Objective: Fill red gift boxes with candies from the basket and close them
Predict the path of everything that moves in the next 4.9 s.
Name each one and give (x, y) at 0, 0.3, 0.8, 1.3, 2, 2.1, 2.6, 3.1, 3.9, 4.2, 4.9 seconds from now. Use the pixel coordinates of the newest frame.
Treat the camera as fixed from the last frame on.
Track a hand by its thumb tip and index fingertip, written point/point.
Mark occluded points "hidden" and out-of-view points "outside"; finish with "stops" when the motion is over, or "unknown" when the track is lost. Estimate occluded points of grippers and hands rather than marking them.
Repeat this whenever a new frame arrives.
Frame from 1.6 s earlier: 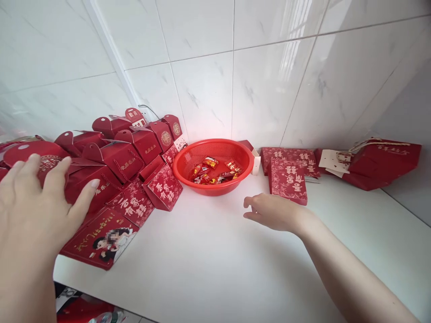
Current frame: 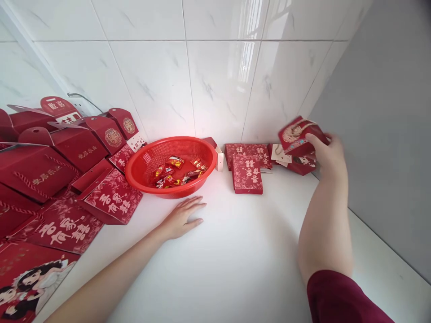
red gift box with gold rope handles: (264, 173) (209, 199) (184, 239) (184, 235) (186, 227) (185, 227) (180, 223) (186, 222) (190, 239) (193, 237) (197, 232)
left hand: (202, 220)/(207, 205) (198, 244)/(199, 200) (189, 240)/(181, 202) (186, 227)/(196, 215) (202, 253)/(192, 204) (202, 242)/(186, 201) (195, 237)/(175, 193) (196, 241)/(179, 195) (197, 259)/(187, 199) (198, 256)/(190, 200) (198, 247)/(192, 208)

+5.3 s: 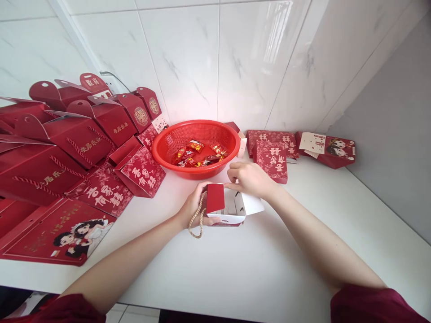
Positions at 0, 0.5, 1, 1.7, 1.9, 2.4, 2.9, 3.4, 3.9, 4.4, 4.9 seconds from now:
red gift box with gold rope handles: (225, 204) (221, 206) (220, 201) (231, 195) (234, 193) (241, 189) (229, 195) (224, 195) (225, 196) (227, 195) (227, 192)
left hand: (219, 220)/(213, 185) (219, 215)/(216, 189) (220, 220)/(223, 196) unknown
right hand: (224, 182)/(237, 185) (225, 199)/(200, 196) (222, 193)/(202, 180) (308, 189)/(287, 181) (348, 215)/(329, 211) (277, 185)/(263, 182) (241, 199)/(232, 177) (242, 202)/(233, 174) (226, 226)/(234, 173) (226, 219)/(233, 173) (228, 218)/(243, 170)

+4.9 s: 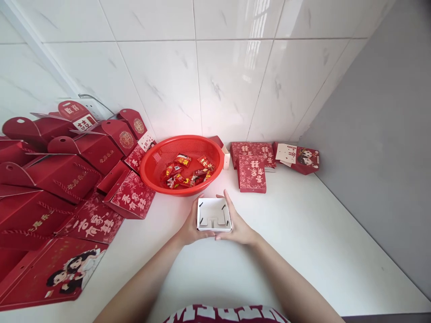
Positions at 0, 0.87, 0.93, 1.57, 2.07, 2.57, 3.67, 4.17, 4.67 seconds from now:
small red and cream candy carton: hidden (199, 174) (199, 174) (199, 174) (199, 174) (199, 174) (203, 174) (213, 190) (214, 208)
right hand: (217, 239)/(228, 190) (218, 239)/(223, 195) (218, 238)/(225, 193) (212, 241)/(224, 196) (218, 240)/(223, 195) (214, 181)/(208, 175) (197, 173)/(195, 165) (208, 195)/(206, 179) (217, 208)/(206, 187)

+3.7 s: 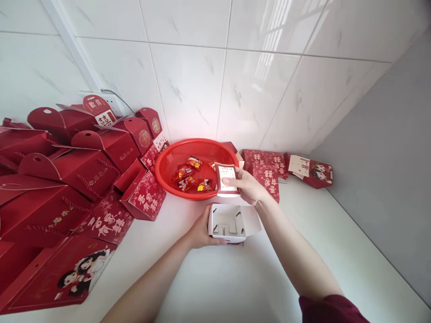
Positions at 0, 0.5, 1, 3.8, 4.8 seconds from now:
small red and cream candy carton: (227, 179) (237, 197) (234, 216) (231, 220) (231, 220)
left hand: (227, 245)/(221, 207) (230, 244)/(223, 207) (229, 244)/(222, 206) (190, 169)/(183, 167) (221, 184)/(229, 178)
right hand: (222, 178)/(217, 168) (233, 202)/(228, 184) (237, 215)/(225, 192) (253, 201)/(249, 198) (252, 202)/(249, 198)

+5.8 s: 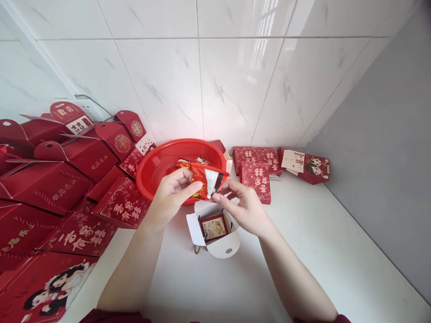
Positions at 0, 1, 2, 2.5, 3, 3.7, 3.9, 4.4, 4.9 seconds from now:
red candy packet with wedding couple print: (207, 180) (207, 175) (213, 178) (214, 184) (209, 197) (209, 188) (205, 185) (205, 189) (215, 186)
left hand: (203, 184)/(198, 185) (208, 193)/(207, 192) (211, 194)/(211, 190) (200, 194)/(194, 199) (201, 192)/(201, 197) (204, 190)/(205, 189) (206, 192)/(207, 186) (208, 195)/(207, 196) (212, 199)/(209, 201)
right hand: (214, 195)/(213, 193) (211, 197)/(213, 200) (220, 199)/(221, 202) (219, 203)/(219, 204) (217, 203)/(217, 181) (216, 195)/(219, 183) (215, 195)/(217, 190) (213, 198)/(213, 192) (221, 187)/(225, 174)

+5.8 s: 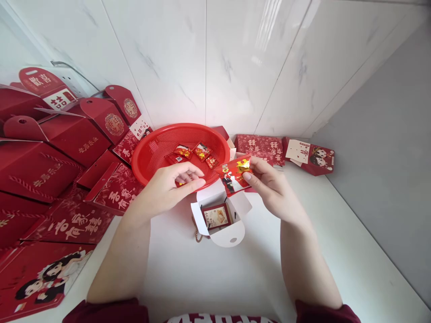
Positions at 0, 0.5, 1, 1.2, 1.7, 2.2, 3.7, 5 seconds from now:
red gift box with gold rope handles: (218, 217) (224, 213) (217, 217) (218, 214) (218, 217) (219, 226) (212, 220) (213, 219)
small red and cream candy carton: (215, 216) (227, 215) (223, 231) (224, 232) (225, 237) (227, 241) hidden (220, 234)
red candy packet with wedding couple print: (236, 175) (244, 176) (258, 171) (252, 172) (242, 195) (195, 152) (186, 153) (186, 153)
left hand: (204, 182)/(202, 180) (235, 248)/(228, 210) (214, 237)/(216, 239) (224, 237)/(221, 234) (223, 235)/(219, 231) (224, 248)/(223, 242) (219, 242)/(216, 234) (219, 240)/(216, 233)
right hand: (244, 173)/(236, 161) (252, 175)/(247, 162) (264, 171)/(261, 155) (259, 171)/(254, 155) (249, 176)/(248, 158) (203, 149)/(201, 142) (183, 176)/(181, 173) (177, 190)/(168, 190)

